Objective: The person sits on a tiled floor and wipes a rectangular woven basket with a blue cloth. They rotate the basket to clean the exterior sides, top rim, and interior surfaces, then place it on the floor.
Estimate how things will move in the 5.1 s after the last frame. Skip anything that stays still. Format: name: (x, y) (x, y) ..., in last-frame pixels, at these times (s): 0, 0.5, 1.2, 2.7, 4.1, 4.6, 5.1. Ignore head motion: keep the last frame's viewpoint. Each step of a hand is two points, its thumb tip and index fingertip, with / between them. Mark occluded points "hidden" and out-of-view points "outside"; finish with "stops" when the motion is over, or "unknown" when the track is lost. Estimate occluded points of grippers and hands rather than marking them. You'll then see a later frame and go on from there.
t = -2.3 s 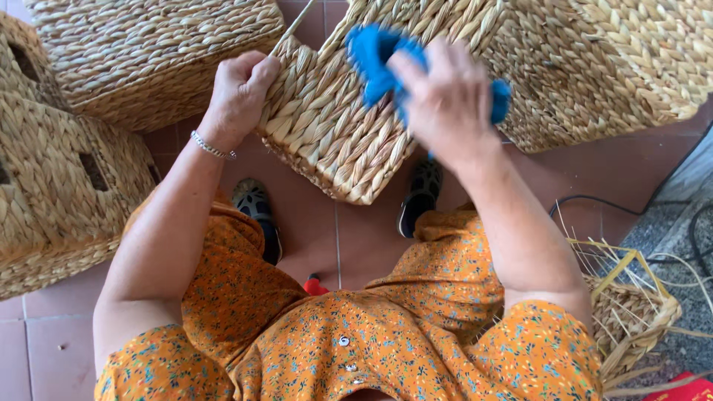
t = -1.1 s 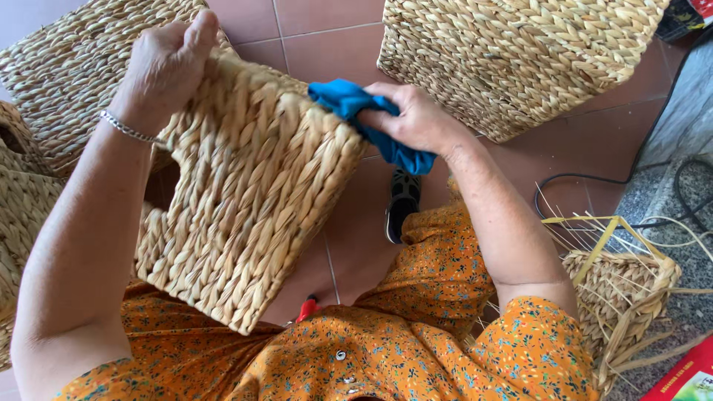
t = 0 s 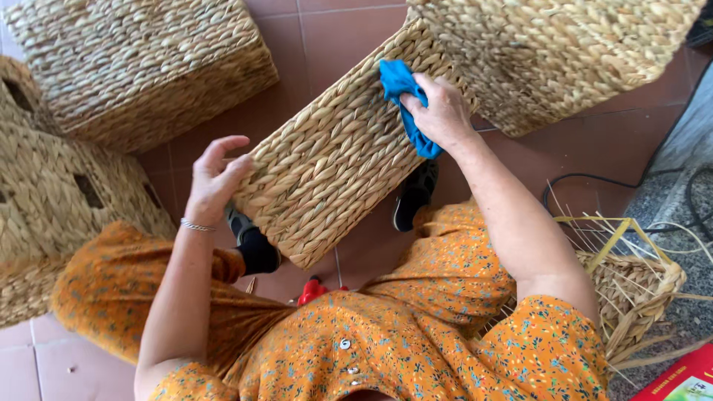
blue cloth: (403, 95) (263, 211) (286, 148) (410, 97) (330, 127) (264, 205) (431, 96)
left hand: (247, 159)/(246, 143) (249, 153)/(248, 169) (247, 153)/(250, 171) (240, 150)/(238, 171) (235, 151)/(242, 166) (230, 146)/(236, 163) (235, 143)/(240, 160)
right hand: (400, 102)/(410, 79) (283, 223)/(268, 212) (311, 167)/(302, 155) (405, 109)/(409, 97) (356, 137)/(344, 134) (285, 213)/(280, 209) (428, 108)/(432, 81)

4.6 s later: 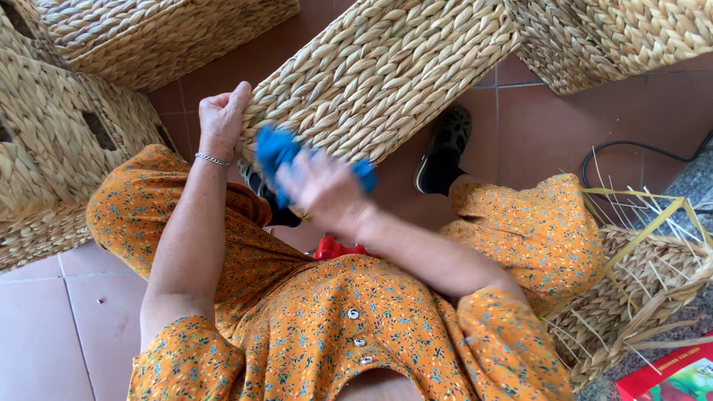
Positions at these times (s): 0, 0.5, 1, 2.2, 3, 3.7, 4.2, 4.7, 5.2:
rectangular woven basket with handle cutouts: (373, 87) (372, 90) (375, 89) (378, 109) (380, 98) (381, 92) (378, 86) stops
blue cloth: (284, 158) (485, 36) (275, 172) (480, 34) (447, 44) (329, 114) (342, 101) (461, 48) (276, 170)
left hand: (245, 87)/(252, 106) (251, 83)/(257, 104) (246, 86)/(253, 108) (269, 112)/(274, 130) (261, 100)/(255, 123) (250, 93)/(259, 111) (253, 90)/(253, 107) (257, 90)/(258, 117) (253, 92)/(257, 113)
right hand: (307, 168)/(301, 163) (478, 51)/(489, 16) (307, 173)/(289, 165) (480, 45)/(488, 13) (456, 56)/(450, 32) (359, 124)/(342, 112) (360, 120)/(354, 109) (458, 68)/(464, 36) (302, 181)/(286, 169)

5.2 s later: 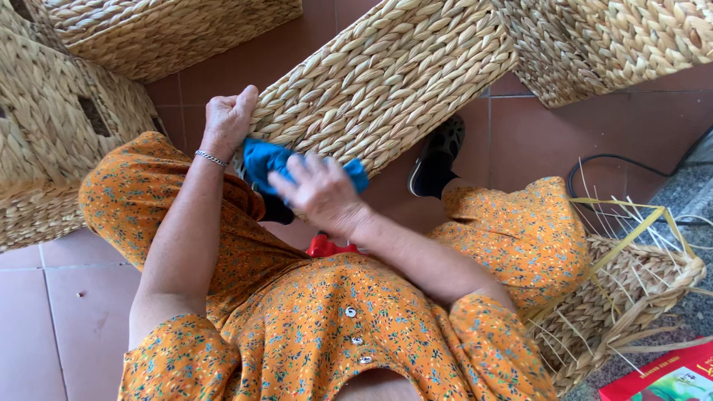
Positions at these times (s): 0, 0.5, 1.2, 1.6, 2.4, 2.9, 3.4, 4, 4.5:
rectangular woven basket with handle cutouts: (377, 89) (385, 102) (389, 118) (401, 99) (381, 100) (374, 104) (376, 89) (364, 86) (359, 67)
blue cloth: (273, 165) (484, 46) (490, 33) (309, 90) (323, 82) (496, 61) (300, 142) (433, 73) (457, 63)
left hand: (253, 89)/(256, 110) (268, 102)/(267, 128) (285, 127)/(277, 155) (268, 85)/(265, 116) (242, 62)/(239, 70) (248, 62)/(244, 66) (233, 35)/(228, 52) (247, 60)/(205, 36) (260, 76)/(206, 45)
right hand: (298, 177)/(283, 164) (477, 64)/(491, 37) (493, 46)/(510, 11) (324, 100)/(320, 91) (339, 102)/(341, 94) (490, 80)/(503, 48) (328, 153)/(310, 138) (433, 99)/(442, 72) (455, 83)/(470, 53)

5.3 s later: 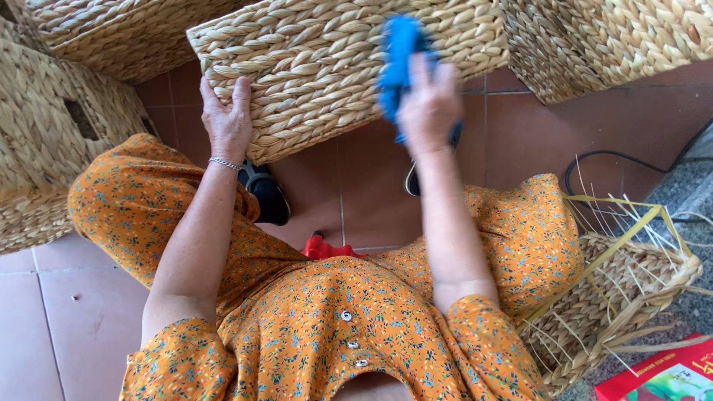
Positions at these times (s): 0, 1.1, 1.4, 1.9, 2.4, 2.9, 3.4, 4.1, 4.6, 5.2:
rectangular woven basket with handle cutouts: (351, 67) (356, 65) (358, 66) (360, 70) (367, 73) (360, 77) (342, 69) outside outside (364, 21)
blue cloth: (401, 65) (441, 49) (453, 41) (398, 14) (317, 47) (483, 17) (516, 48) outside (313, 47) outside
left hand: (244, 80)/(219, 65) (251, 86)/(219, 71) (250, 94)/(216, 79) (247, 113)/(223, 95) (247, 126)/(222, 107) (250, 118)/(223, 99) (218, 126)/(227, 124) (261, 96)/(278, 96) outside outside/(257, 16)
right hand: (417, 82)/(416, 55) (441, 73)/(457, 43) (441, 72)/(460, 44) (421, 45)/(421, 9) (337, 83)/(333, 52) (486, 46)/(509, 14) (506, 39)/(514, 18) outside (332, 87)/(330, 18) outside

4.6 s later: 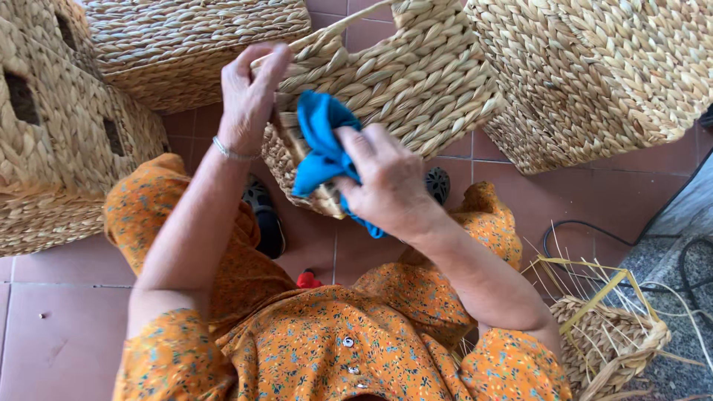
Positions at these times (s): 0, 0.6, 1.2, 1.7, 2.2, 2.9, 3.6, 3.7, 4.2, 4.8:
rectangular woven basket with handle cutouts: (379, 100) (369, 121) (368, 116) (365, 102) (354, 106) (359, 93) (357, 95) (361, 95) (356, 106) (361, 97)
blue cloth: (325, 145) (457, 39) (373, 74) (267, 132) (420, 53) (301, 79) (368, 25) (274, 85) outside (316, 69)
left hand: (269, 60)/(274, 56) (276, 75)/(279, 106) (263, 77)/(280, 92) (245, 62)/(257, 91) (247, 62)/(263, 83) (241, 54)/(256, 73) (235, 50)/(257, 79) (226, 50)/(251, 81) (254, 66)/(270, 94) (248, 55)/(261, 80)
right hand: (337, 175)/(342, 126) (438, 41)/(457, 37) (376, 63)/(381, 37) (301, 142)/(285, 124) (446, 3)/outside (315, 105)/(319, 93) (365, 51)/(373, 39) (298, 103)/(295, 89) (427, 2)/outside (353, 91)/(344, 69)

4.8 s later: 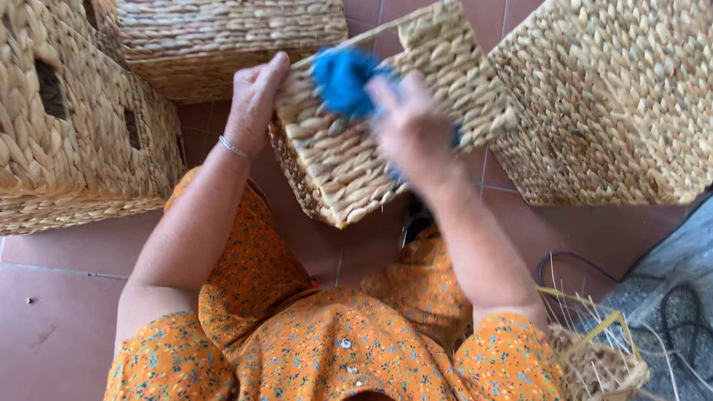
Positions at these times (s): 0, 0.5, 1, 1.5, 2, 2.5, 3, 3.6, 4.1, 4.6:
blue cloth: (351, 84) (323, 112) (462, 34) (279, 124) (483, 36) (338, 127) (360, 98) (458, 61) (310, 156) (503, 73)
left hand: (281, 58)/(290, 84) (275, 53)/(286, 78) (283, 57)/(296, 81) (271, 56)/(276, 88) (286, 68)/(295, 94) (285, 63)/(293, 77) (276, 52)/(287, 67) (278, 57)/(288, 75) (281, 57)/(282, 62) (319, 59)/(314, 78)
right hand: (384, 109)/(379, 88) (347, 136)/(346, 122) (453, 44)/(481, 19) (311, 140)/(305, 119) (479, 39)/(502, 36) (366, 158)/(371, 133) (378, 137)/(386, 123) (468, 68)/(494, 51) (343, 173)/(335, 153) (506, 85)/(529, 76)

